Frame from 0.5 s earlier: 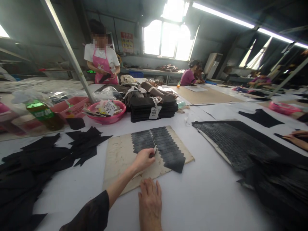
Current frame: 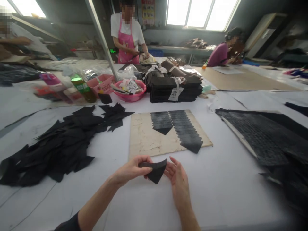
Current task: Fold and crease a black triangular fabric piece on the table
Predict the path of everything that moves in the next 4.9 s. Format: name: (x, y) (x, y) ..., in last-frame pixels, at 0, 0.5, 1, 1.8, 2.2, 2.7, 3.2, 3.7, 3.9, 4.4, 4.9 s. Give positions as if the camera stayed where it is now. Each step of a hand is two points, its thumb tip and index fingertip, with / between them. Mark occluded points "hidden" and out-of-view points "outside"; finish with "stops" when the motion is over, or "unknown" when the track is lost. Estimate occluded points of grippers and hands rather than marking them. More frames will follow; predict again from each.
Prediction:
black triangular fabric piece: (156, 171) (160, 210) (159, 214) (153, 210) (153, 211) (152, 212) (151, 213) stops
left hand: (154, 169)/(152, 168) (147, 195)/(145, 193) (148, 204)/(147, 209) (143, 200)/(144, 203) (143, 200)/(144, 202) (142, 200)/(144, 202) (142, 199)/(142, 203) (141, 203)/(144, 200) (141, 202)/(143, 201) (141, 201)/(144, 201) (140, 202)/(144, 199)
right hand: (176, 164)/(170, 159) (171, 205)/(172, 202) (171, 207)/(172, 197) (151, 198)/(156, 201) (153, 198)/(156, 199) (153, 201)/(149, 198) (154, 203)/(148, 198) (153, 205)/(148, 198) (153, 204)/(148, 198) (154, 204)/(148, 197) (157, 205)/(151, 202)

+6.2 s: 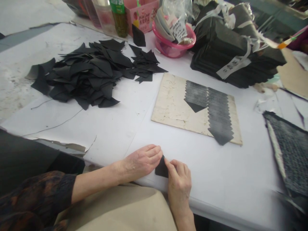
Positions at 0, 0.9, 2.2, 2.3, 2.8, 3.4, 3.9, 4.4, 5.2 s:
black triangular fabric piece: (162, 168) (165, 169) (166, 165) (166, 165) (164, 160) (162, 159) (162, 158) (162, 158) (159, 157)
left hand: (157, 160)/(162, 158) (162, 166)/(165, 164) (166, 174)/(171, 171) (166, 175)/(171, 172) (167, 178)/(172, 175) (167, 180)/(173, 178) (168, 182)/(171, 180) (168, 183)/(172, 180) (171, 180)/(172, 179)
right hand: (170, 166)/(165, 159) (173, 174)/(169, 167) (179, 184)/(175, 178) (180, 185)/(175, 178) (182, 186)/(178, 180) (182, 187)/(177, 181) (183, 187)/(179, 181) stops

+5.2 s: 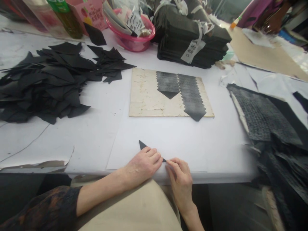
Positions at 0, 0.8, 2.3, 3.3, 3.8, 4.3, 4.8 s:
black triangular fabric piece: (144, 147) (160, 170) (153, 171) (153, 168) (152, 168) (155, 165) (145, 161)
left hand: (158, 162)/(159, 161) (155, 169)/(157, 173) (168, 162)/(163, 167) (168, 155)/(163, 160) (166, 153)/(161, 158) (165, 148)/(161, 154) (165, 143)/(165, 149)
right hand: (170, 167)/(166, 162) (171, 173)/(170, 168) (176, 161)/(169, 163) (176, 154)/(169, 153) (171, 152)/(167, 156) (172, 151)/(169, 148) (170, 146)/(166, 143)

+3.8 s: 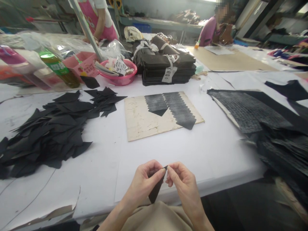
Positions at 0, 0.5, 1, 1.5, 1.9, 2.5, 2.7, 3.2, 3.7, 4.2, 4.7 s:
black triangular fabric piece: (156, 188) (158, 183) (148, 182) (149, 181) (158, 166) (158, 177) (158, 179) (157, 180) (154, 182) (151, 185) (147, 175)
left hand: (165, 169)/(163, 176) (163, 164)/(162, 172) (162, 160)/(165, 165) (159, 169)/(165, 171) (162, 198)/(158, 205) (160, 165)/(163, 165) (160, 164)/(162, 164) (162, 165)/(162, 168) (161, 163)/(160, 168) (161, 165)/(159, 167) (146, 167)/(146, 168)
right hand: (170, 167)/(168, 172) (170, 165)/(168, 163) (167, 161)/(164, 159) (166, 160)/(164, 164) (168, 159)/(166, 163) (166, 164)/(163, 167) (166, 164)/(163, 166) (164, 166)/(163, 171) (165, 167)/(162, 170) (165, 171)/(163, 166) (162, 173)/(162, 172)

